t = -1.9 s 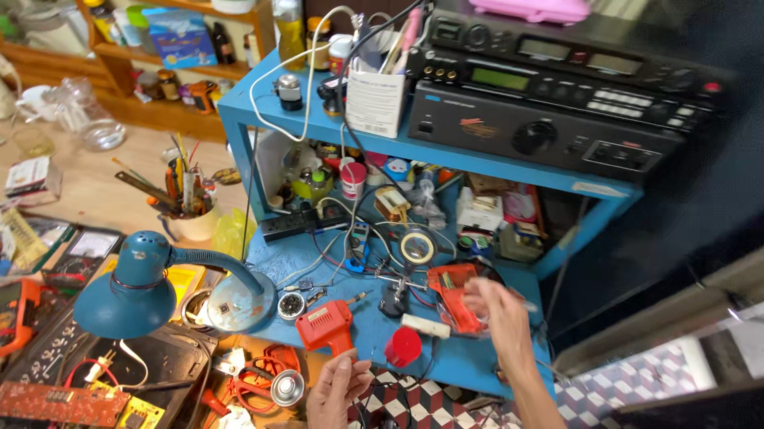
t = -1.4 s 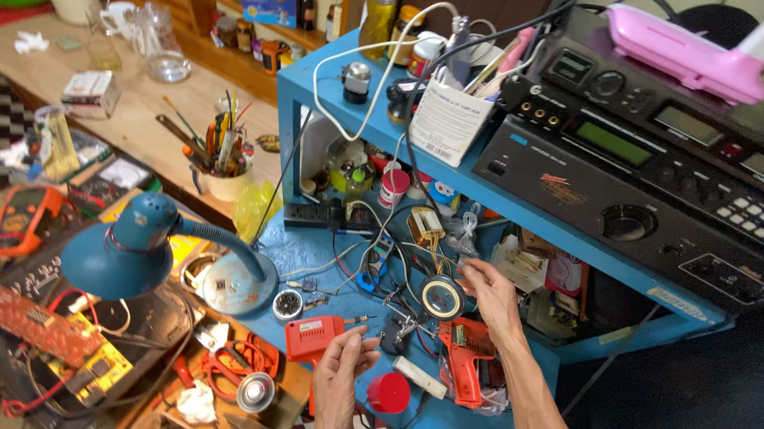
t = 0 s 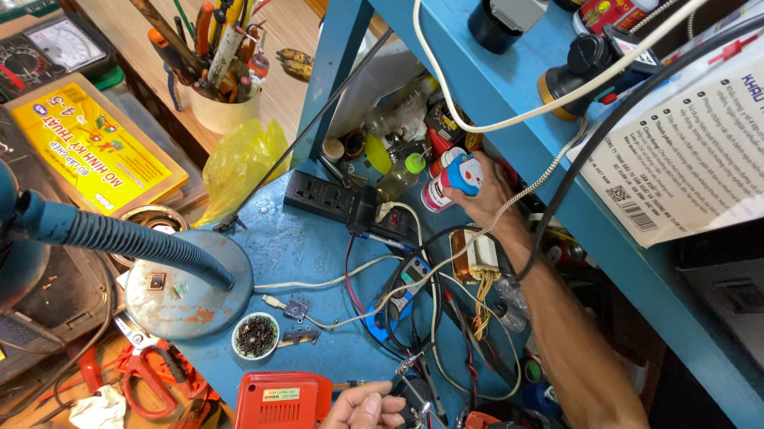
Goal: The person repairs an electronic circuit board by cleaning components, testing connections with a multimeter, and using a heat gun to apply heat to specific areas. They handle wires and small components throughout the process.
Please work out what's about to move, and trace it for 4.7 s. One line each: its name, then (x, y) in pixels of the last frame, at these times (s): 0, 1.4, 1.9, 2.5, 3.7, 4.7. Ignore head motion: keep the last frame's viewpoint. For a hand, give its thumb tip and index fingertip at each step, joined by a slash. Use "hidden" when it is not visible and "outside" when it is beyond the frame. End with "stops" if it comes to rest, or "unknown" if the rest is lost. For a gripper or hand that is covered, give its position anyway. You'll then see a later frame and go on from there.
clear hinged plastic box: hidden (502, 211) (525, 311) outside outside (158, 19)
small white component case: hidden hidden hidden hidden outside (127, 23)
blue cartoon-print container: (463, 174) (476, 190) stops
left hand: (372, 396)/(381, 388) (354, 415)/(364, 407) (357, 427)/(377, 413) outside outside outside/(162, 5)
right hand: (451, 191)/(481, 154) (499, 224)/(525, 192) (440, 278)/(466, 239) outside outside (63, 103)/(86, 119)

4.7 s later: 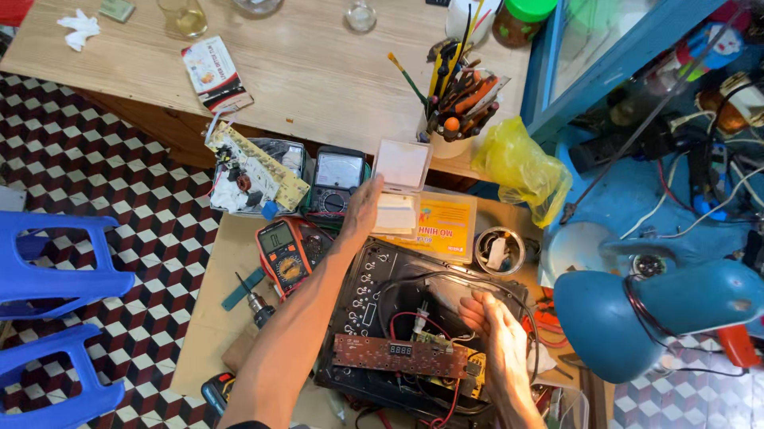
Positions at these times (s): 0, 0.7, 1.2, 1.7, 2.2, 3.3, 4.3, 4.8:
small white component case: (394, 214) (405, 210) (476, 311) (510, 311) (496, 320) (495, 339) (508, 340) (502, 339)
red-brown display circuit board: (400, 355) (404, 343) (432, 379) stops
left hand: (378, 180)/(386, 182) (404, 226)/(402, 206) (472, 310)/(484, 307) (486, 300)/(493, 290) (501, 330)/(490, 304) (507, 347)/(497, 333) (519, 352)/(504, 328) (508, 351)/(499, 329)
right hand: (491, 299)/(475, 296) (461, 340)/(451, 336) (500, 311)/(493, 294) (533, 331)/(522, 318) (509, 346)/(510, 331) (509, 369)/(512, 367) (520, 373)/(526, 368) (511, 371)/(516, 373)

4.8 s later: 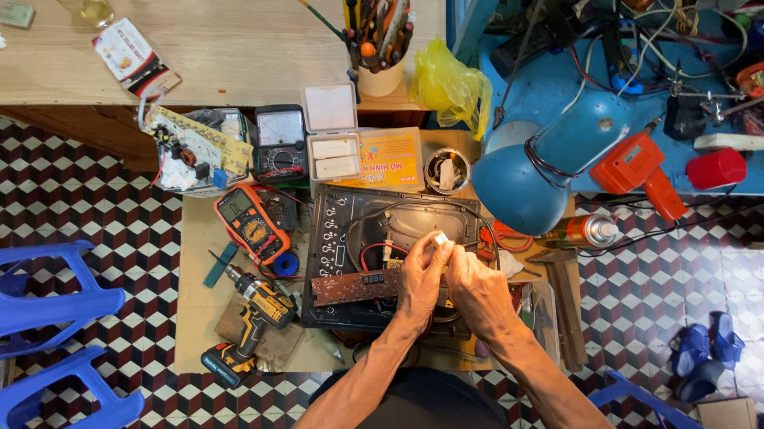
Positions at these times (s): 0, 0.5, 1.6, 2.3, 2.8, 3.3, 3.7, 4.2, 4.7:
small white component case: (441, 241) (432, 240) (442, 248) (457, 249) (457, 242) (457, 229) (468, 235) stops
left hand: (445, 248)/(440, 235) (436, 245)/(435, 241) (425, 242)/(449, 233) (433, 244)/(439, 229) (444, 245)/(444, 227) (447, 230)/(445, 214) (464, 220)/(469, 210) (458, 227)/(468, 205) (454, 237)/(465, 210)
right hand: (453, 265)/(458, 266) (449, 263)/(450, 260) (456, 269)/(462, 250) (480, 254)/(478, 238) (485, 239)/(482, 223) (490, 234)/(486, 224) (499, 236)/(495, 230) stops

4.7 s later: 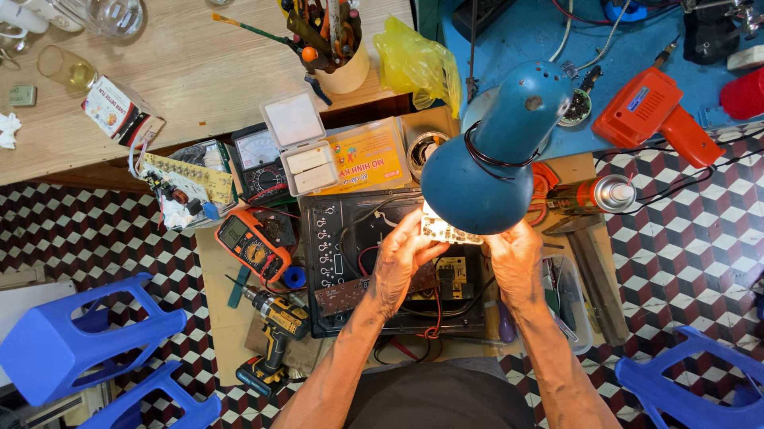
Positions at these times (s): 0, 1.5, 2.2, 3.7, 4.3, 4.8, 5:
small white component case: (446, 228) (453, 227) (447, 227) (432, 224) (425, 224) (367, 181) (370, 160)
left hand: (425, 237)/(435, 203) (428, 236)/(444, 214) (425, 238)/(437, 210) (423, 240)/(432, 216) (414, 237)/(426, 217) (352, 193)/(358, 180) (354, 173)/(352, 154)
right hand: (480, 221)/(479, 215) (443, 255)/(435, 228) (452, 252)/(447, 227) (440, 232)/(435, 250) (438, 229)/(435, 238) (455, 248)/(449, 251) (459, 248)/(453, 247)

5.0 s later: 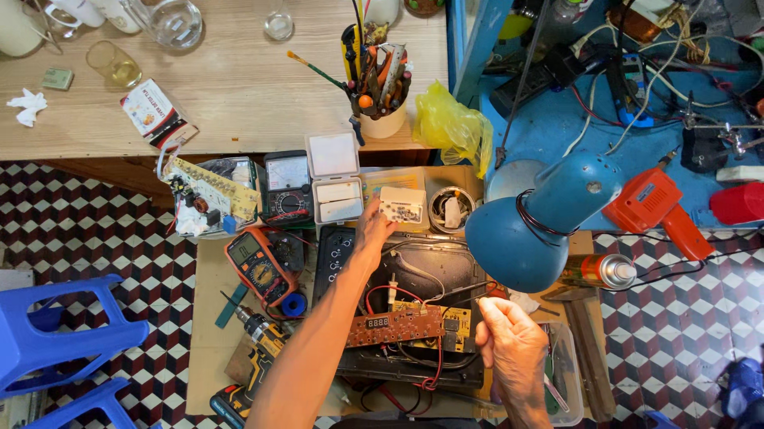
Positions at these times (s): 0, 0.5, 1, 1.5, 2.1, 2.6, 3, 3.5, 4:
left hand: (382, 213)/(383, 196) (395, 214)/(381, 196) (460, 290)/(470, 274) (470, 299)/(479, 291) (468, 297)/(481, 290) (458, 297)/(466, 291) (450, 298)/(458, 296) (460, 305)/(467, 303) (478, 309)/(481, 295)
right hand: (487, 304)/(478, 302) (504, 301)/(491, 302) (491, 295)/(484, 299) (492, 296)/(490, 305) (494, 299)/(484, 300) (497, 304)/(480, 302) (472, 309)/(468, 290) (485, 302)/(478, 299) (493, 300)/(485, 300)

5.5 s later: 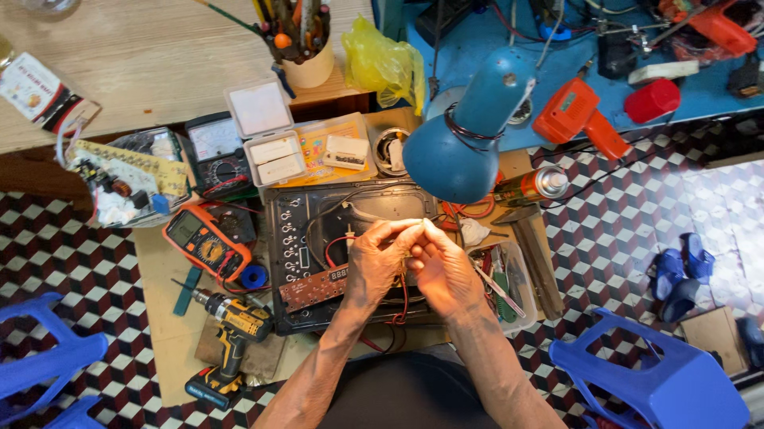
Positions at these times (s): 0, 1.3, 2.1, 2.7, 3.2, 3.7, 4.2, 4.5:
red-brown display circuit board: (322, 286) (322, 286) (322, 286) (322, 286) (322, 286) (322, 286) (332, 269) (324, 257)
red and black multimeter test leads: (376, 341) (376, 341) (328, 352) (221, 318) (273, 349) (287, 346) (360, 322) (357, 340)
left hand: (416, 231)/(417, 221) (273, 318)/(274, 309) (238, 298)/(244, 294) (224, 284)/(235, 285) (223, 270)/(229, 270) (219, 286)/(216, 284) (347, 307)/(344, 298) (343, 293)/(338, 289)
right hand: (431, 223)/(422, 226) (477, 264)/(470, 267) (335, 308)/(337, 308) (233, 335)/(230, 294) (315, 385)/(317, 368) (389, 288)/(406, 283) (400, 277)/(406, 274) (420, 298)/(419, 288)

